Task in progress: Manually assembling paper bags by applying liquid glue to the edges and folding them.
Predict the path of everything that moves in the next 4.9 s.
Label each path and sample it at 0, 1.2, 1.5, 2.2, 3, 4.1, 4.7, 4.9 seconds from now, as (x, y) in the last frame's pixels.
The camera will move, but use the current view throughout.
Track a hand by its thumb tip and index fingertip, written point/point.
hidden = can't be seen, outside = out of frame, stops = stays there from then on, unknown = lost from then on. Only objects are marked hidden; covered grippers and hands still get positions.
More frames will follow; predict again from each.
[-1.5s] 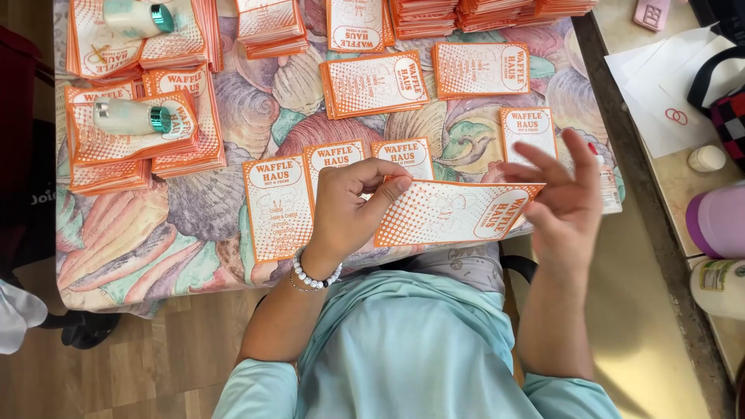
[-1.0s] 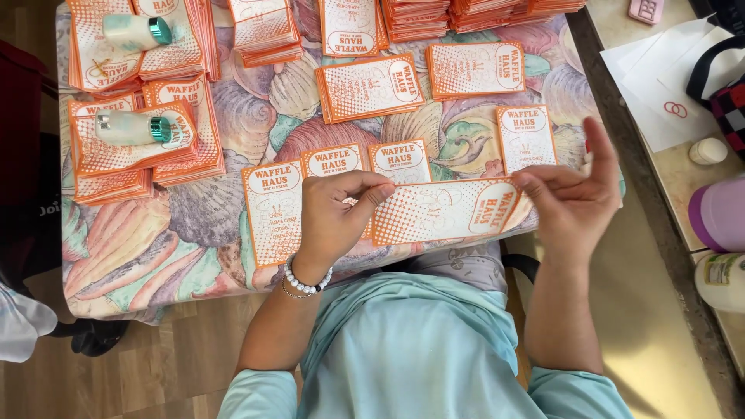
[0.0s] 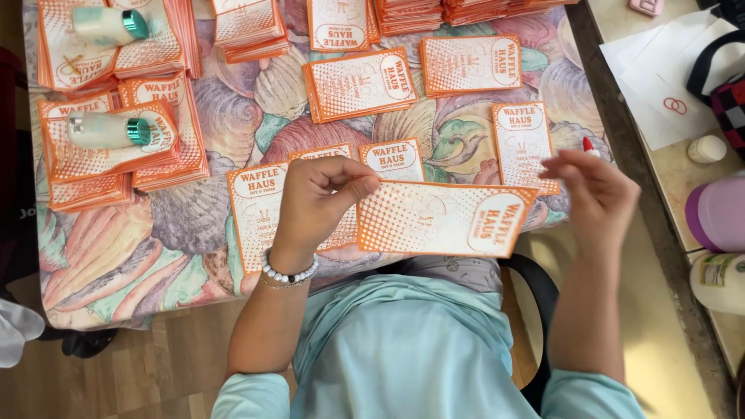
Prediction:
orange and white Waffle Haus paper bag: (442, 218) (528, 144) (519, 151) stops
orange and white Waffle Haus paper bag: (393, 166) (398, 194) (403, 192) (412, 170) (438, 151) (425, 166) stops
white glue bottle with red cap: (594, 157) (594, 157) (594, 157) (594, 157) (594, 157) (578, 173) (595, 175) (518, 192)
left hand: (379, 181)/(376, 181) (414, 245)/(411, 231) (423, 236)/(421, 227) (433, 200)/(439, 183) (394, 244)/(378, 213) (391, 283)/(384, 228) stops
right hand: (563, 164)/(561, 153) (557, 130)/(571, 116) (536, 149)/(545, 135) (450, 216)/(448, 203) (465, 206)/(452, 188) (570, 201)/(591, 170) (621, 185)/(630, 179) (602, 186)/(585, 180)

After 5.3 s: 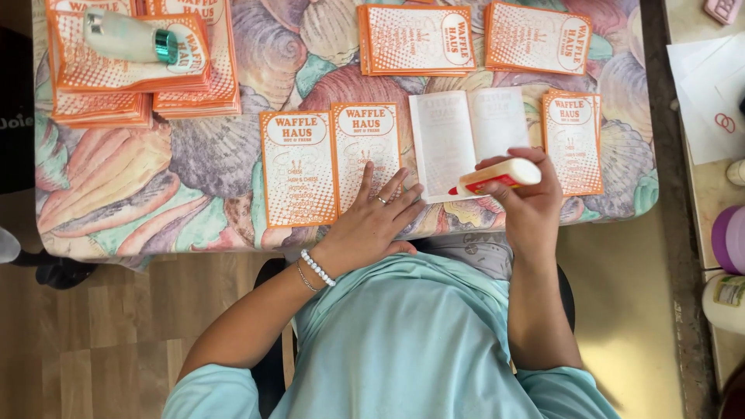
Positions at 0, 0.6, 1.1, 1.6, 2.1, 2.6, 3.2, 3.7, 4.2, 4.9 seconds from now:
white glue bottle with red cap: (498, 178) (466, 187) (466, 185) (469, 184) (469, 184) (467, 186) (501, 183) (551, 178) (591, 176) (474, 173)
left hand: (421, 255)/(423, 203) (419, 252)/(422, 205) (420, 250)/(423, 204) (420, 251)/(423, 203) (420, 250)/(423, 203) (419, 248)/(423, 203) (420, 247)/(421, 204) (410, 248)/(419, 205) (411, 249)/(417, 205) (417, 238)/(418, 204)
right hand: (484, 184)/(510, 153) (454, 194)/(478, 178) (448, 203)/(475, 173) (461, 195)/(485, 174) (460, 192)/(486, 174) (458, 194)/(486, 179) (493, 187)/(524, 174) (547, 173)/(578, 168) (586, 172)/(626, 168) (471, 180)/(495, 161)

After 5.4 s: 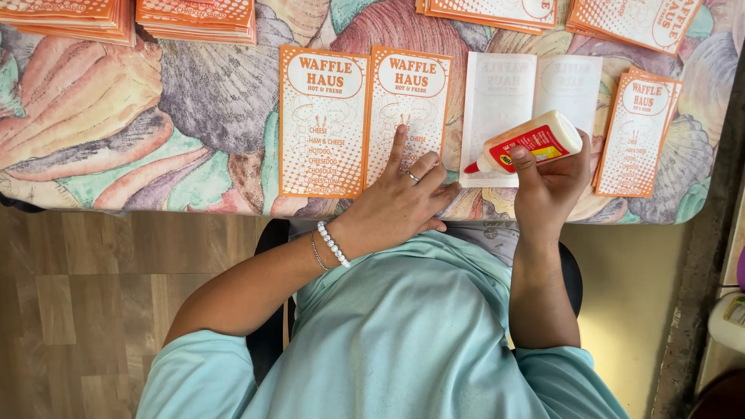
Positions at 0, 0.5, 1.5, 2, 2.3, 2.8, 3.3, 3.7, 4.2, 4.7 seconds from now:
orange and white Waffle Haus paper bag: (532, 114) (532, 114) (532, 114) (532, 114) (537, 125) (493, 151) (480, 144) (489, 149) (506, 219) (502, 200)
white glue bottle with red cap: (527, 144) (530, 112) (539, 9) (644, 37) outside (697, 185) (683, 168) (683, 162) (741, 174) (741, 174)
left hand: (451, 227)/(456, 186) (451, 225)/(454, 185) (444, 228)/(450, 179) (466, 212)/(438, 208) (535, 75)/(543, 71) (501, 108)/(541, 44) (499, 109)/(509, 74) (522, 106)/(532, 99) (588, 191)/(599, 222) (580, 244)/(612, 209)
right hand: (517, 144)/(550, 127) (518, 110)/(550, 91) (523, 2)/outside (655, 20)/outside outside (707, 191)/(723, 206) (698, 177)/(720, 189) (704, 180)/(720, 187) (632, 214)/(621, 173) (586, 219)/(596, 213)

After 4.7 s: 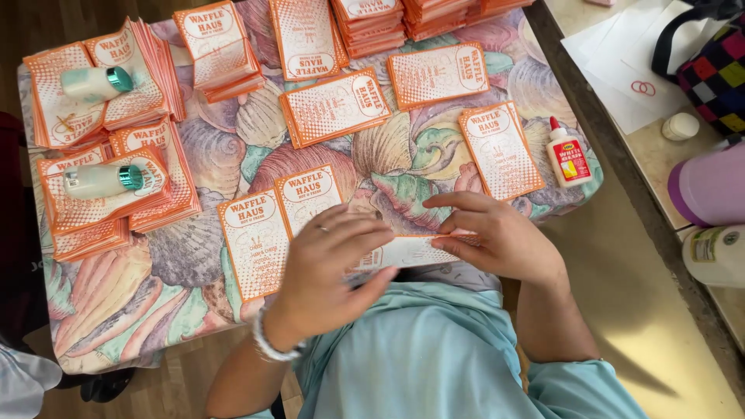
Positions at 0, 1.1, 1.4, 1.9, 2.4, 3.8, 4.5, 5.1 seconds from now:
orange and white Waffle Haus paper bag: (407, 251) (445, 238) (444, 240) (444, 239) (426, 240) (436, 234) (472, 253) (464, 251)
left hand: (394, 266)/(397, 237) (428, 209)/(426, 199) (422, 213)/(420, 206) (405, 208)/(405, 207) (409, 216)/(409, 219) (426, 221)/(430, 216) (400, 250)/(401, 232) (387, 238)/(389, 237)
right hand: (434, 244)/(445, 237) (471, 218)/(531, 164) (477, 215)/(536, 162) (469, 211)/(525, 156) (419, 223)/(425, 200) (452, 228)/(436, 192) (506, 230)/(554, 178) (512, 224)/(555, 174)

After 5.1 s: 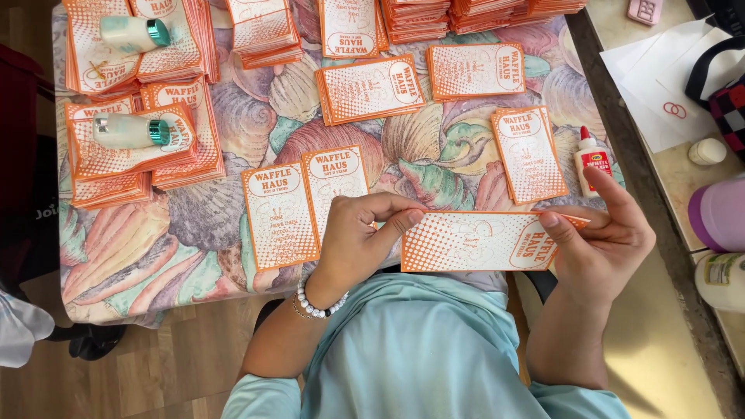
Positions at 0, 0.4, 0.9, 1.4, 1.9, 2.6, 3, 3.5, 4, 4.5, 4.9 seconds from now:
orange and white Waffle Haus paper bag: (483, 241) (461, 226) (435, 224) (429, 219) (427, 221) (370, 232) (440, 229) (398, 224) (443, 336) (532, 152) (525, 153)
orange and white Waffle Haus paper bag: (338, 190) (338, 190) (338, 190) (338, 190) (338, 190) (338, 190) (338, 190) (338, 190) (338, 190) (346, 190) (355, 201)
left hand: (421, 213)/(422, 212) (409, 200)/(410, 203) (388, 196)/(391, 199) (364, 189)/(369, 194) (366, 196)/(364, 199) (302, 200)/(301, 206) (391, 193)/(390, 197) (338, 191)/(336, 196) (410, 259)/(418, 260) (367, 262)/(357, 229) (360, 261)/(369, 252)
right hand: (543, 215)/(593, 170) (522, 204)/(558, 164) (487, 185)/(485, 194) (493, 193)/(533, 146) (550, 157)/(577, 144) (564, 179)/(559, 181) (480, 204)/(495, 181) (563, 176)/(552, 182) (482, 294)/(471, 295) (555, 136)/(567, 112) (542, 143)/(554, 129)

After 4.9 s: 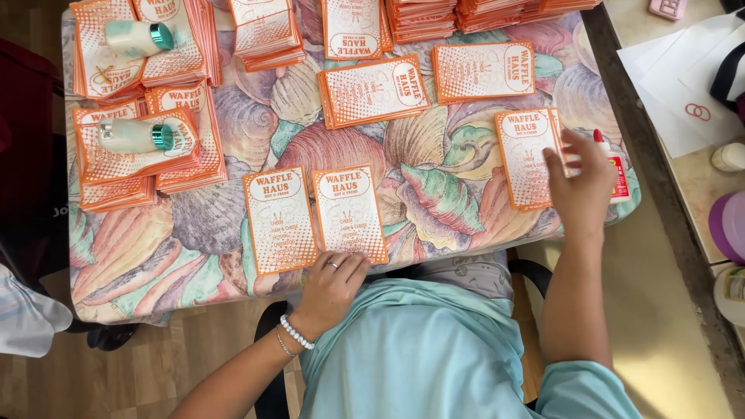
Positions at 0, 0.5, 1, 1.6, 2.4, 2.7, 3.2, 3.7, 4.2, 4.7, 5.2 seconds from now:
orange and white Waffle Haus paper bag: (349, 214) (421, 180) (431, 194) (419, 179) stops
white glue bottle with red cap: (612, 173) (612, 173) (612, 173) (612, 173) (599, 179) (611, 173) (466, 215) (378, 225) (361, 231) (361, 233) (386, 231)
left hand: (359, 268)/(368, 259) (438, 218)/(427, 211) (400, 200)/(378, 190) (385, 226)/(371, 182) (390, 266)/(385, 224) (381, 262)/(378, 232) (372, 259)/(379, 250) stops
right hand: (549, 150)/(562, 135) (474, 204)/(488, 184) (421, 254)/(436, 227) (451, 210)/(450, 194) (593, 211)/(616, 178) (623, 194)/(637, 173) (519, 203)/(508, 188) (403, 221)/(414, 198) (391, 222)/(404, 203) (393, 224)/(405, 208) (410, 222)/(425, 209)

